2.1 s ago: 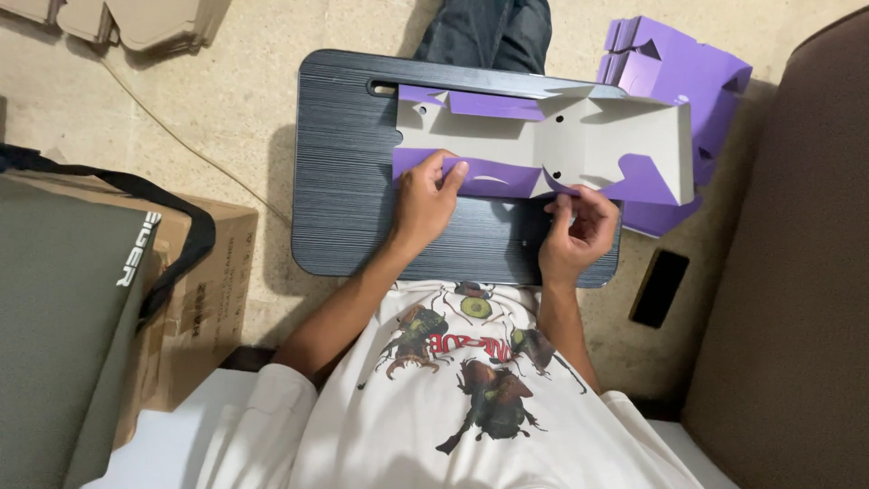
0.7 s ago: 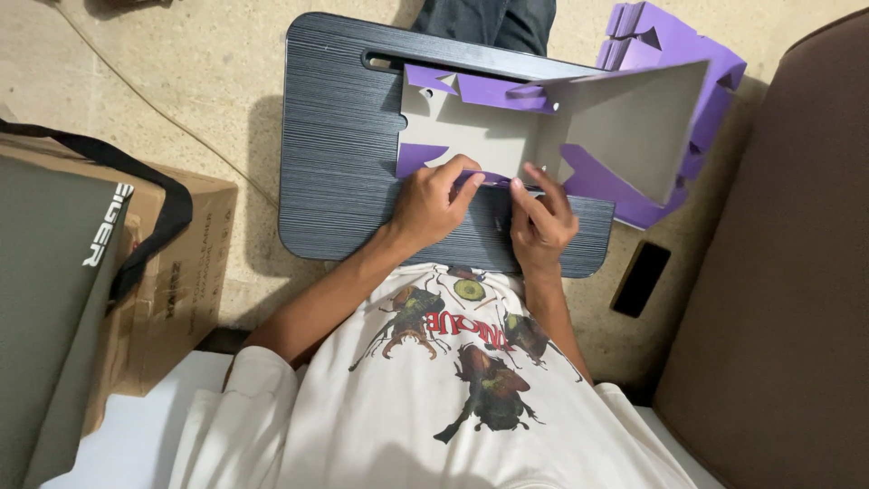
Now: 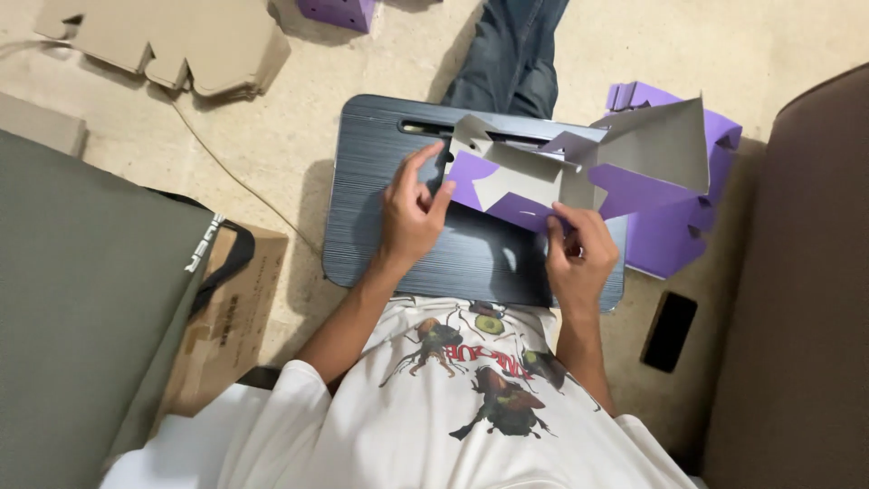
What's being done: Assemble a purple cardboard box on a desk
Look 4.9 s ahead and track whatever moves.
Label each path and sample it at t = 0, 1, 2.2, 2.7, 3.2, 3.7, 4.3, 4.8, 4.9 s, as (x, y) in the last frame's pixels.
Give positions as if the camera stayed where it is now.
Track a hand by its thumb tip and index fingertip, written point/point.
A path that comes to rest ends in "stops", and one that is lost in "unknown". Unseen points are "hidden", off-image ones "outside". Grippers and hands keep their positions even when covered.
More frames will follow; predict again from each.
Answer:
purple cardboard box with lid: (557, 177) (532, 172) (500, 170) (523, 192) (508, 167) (494, 166) (491, 178) stops
left hand: (447, 182)/(436, 148) (496, 202)/(482, 181) (511, 263)/(520, 230) (546, 245)/(562, 222) (505, 190)/(518, 149) (477, 219)/(489, 204) (461, 216)/(459, 216) (501, 243)/(523, 209) (505, 247)/(530, 207)
right hand: (556, 214)/(554, 204) (522, 214)/(519, 203) (525, 213)/(529, 214) (564, 193)/(556, 190) (556, 147)/(539, 162) (530, 137)/(525, 150) (519, 232)/(523, 229) (537, 237)/(537, 216) (545, 236)/(542, 217)

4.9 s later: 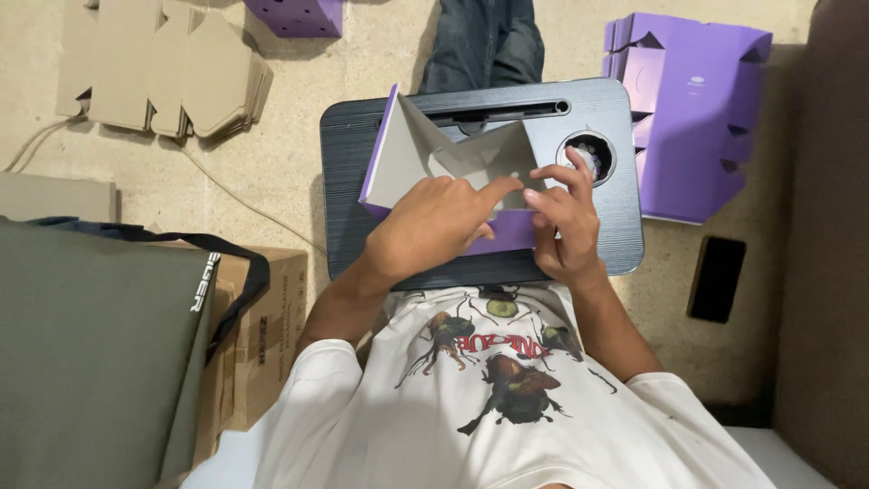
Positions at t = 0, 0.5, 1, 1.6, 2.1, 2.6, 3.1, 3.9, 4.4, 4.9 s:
purple cardboard box with lid: (459, 168) (459, 179) (456, 181) (513, 145) (510, 143) (544, 110) (534, 142) (514, 131) (509, 131) (505, 131)
left hand: (491, 231)/(509, 185) (487, 236)/(517, 195) (473, 222)/(494, 187) (488, 204)/(473, 152) (504, 190)/(491, 163) (507, 195)/(525, 162) (476, 184)/(487, 168) (457, 113)/(467, 63) (446, 112)/(459, 57) (442, 111)/(456, 56)
right hand: (532, 212)/(522, 193) (521, 222)/(512, 199) (528, 214)/(513, 191) (607, 167)/(627, 135) (567, 184)/(571, 164) (543, 173)/(530, 169) (486, 220)/(486, 207) (576, 103)/(577, 73) (579, 106)/(575, 73) (579, 106)/(570, 79)

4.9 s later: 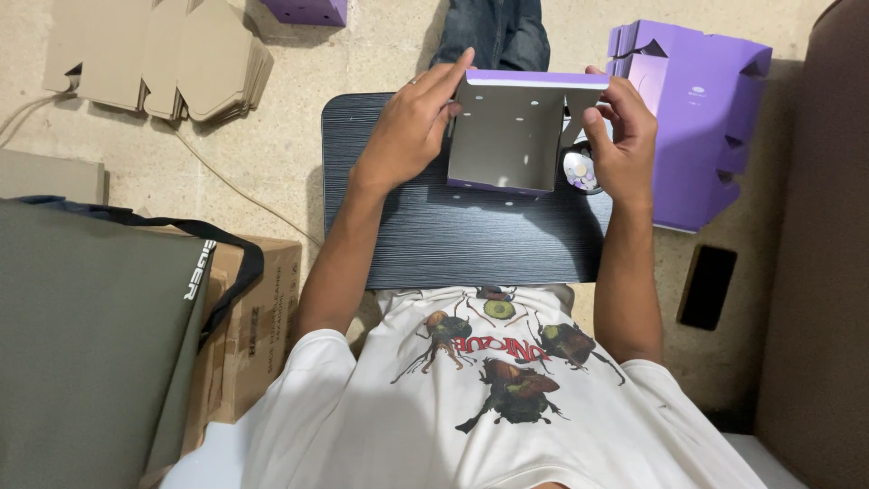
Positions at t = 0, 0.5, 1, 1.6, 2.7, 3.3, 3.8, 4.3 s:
left hand: (450, 106)/(468, 50) (456, 106)/(469, 52) (452, 108)/(468, 54) (448, 113)/(470, 60) (451, 116)/(471, 63) (445, 166)/(472, 136) (466, 178)/(473, 166) (462, 183)/(471, 175)
right hand: (590, 108)/(582, 80) (587, 111)/(580, 84) (585, 112)/(583, 76) (588, 113)/(587, 77) (586, 115)/(588, 79) (554, 172)/(557, 142) (547, 190)/(545, 174) (544, 194)/(541, 181)

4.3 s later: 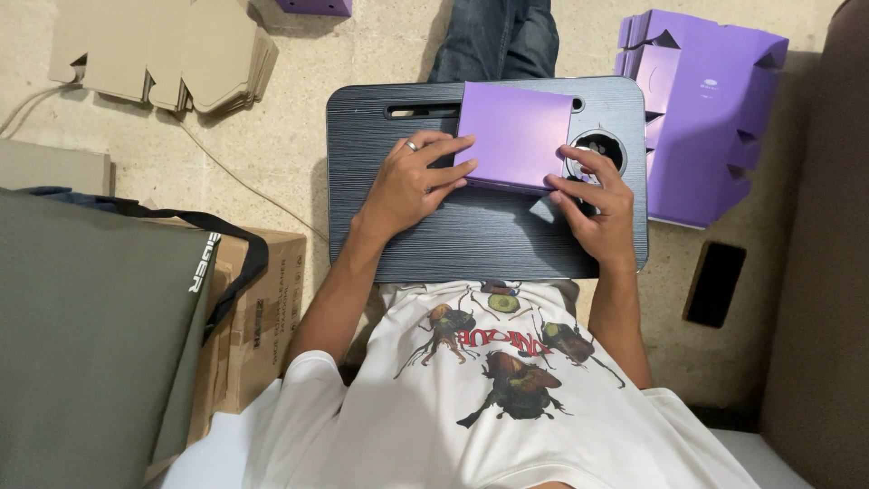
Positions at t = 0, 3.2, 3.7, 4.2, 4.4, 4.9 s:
purple cardboard box with lid: (513, 137) hidden hidden outside stops
right hand: (549, 191)/(547, 177) (490, 47)/(485, 42) stops

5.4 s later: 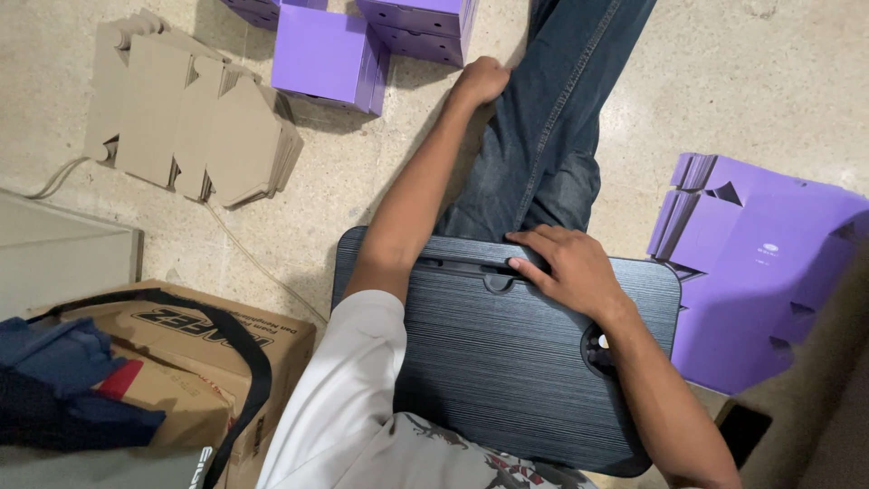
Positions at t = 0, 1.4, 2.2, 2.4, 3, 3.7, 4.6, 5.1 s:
flat purple and grey box blank: (762, 273) (762, 273) (762, 273) (762, 273) (762, 273) (771, 281) (757, 291) outside
left hand: (511, 70)/(500, 86) (486, 76)/(476, 82) (484, 97)/(474, 93) (486, 109)/(474, 103) (470, 121)/(469, 111) (469, 117)/(470, 111) (498, 122)/(499, 113) (504, 230)/(519, 187)
right hand: (511, 261)/(509, 236) (514, 261)/(511, 236) (514, 262)/(511, 237) (517, 264)/(514, 239) (691, 239)/(761, 239) (696, 255)/(709, 253) (711, 258)/(725, 252) outside

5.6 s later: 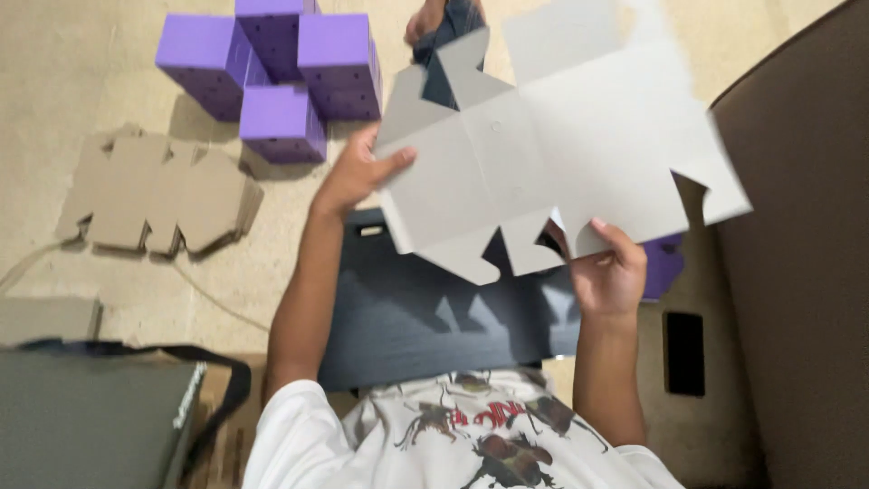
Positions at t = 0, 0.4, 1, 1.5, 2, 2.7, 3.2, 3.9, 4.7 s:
flat purple and grey box blank: (557, 149) (480, 253) (439, 281) (423, 289) (413, 279) (451, 272) (521, 307) (454, 271) (415, 267)
left hand: (421, 152)/(416, 125) (377, 240)/(377, 211) (377, 252)/(374, 209) (431, 330)/(431, 273) (491, 337)/(473, 272) (498, 336)/(530, 320) (423, 356)/(442, 370) (437, 331)/(439, 279) (455, 304)/(448, 261)
right hand: (600, 209)/(618, 175) (588, 296)/(615, 227) (515, 308)/(516, 253) (469, 318)/(475, 274) (470, 315)/(475, 271) (600, 284)/(559, 242) (624, 282)/(586, 264) (584, 274)/(562, 232) (463, 340)/(453, 302)

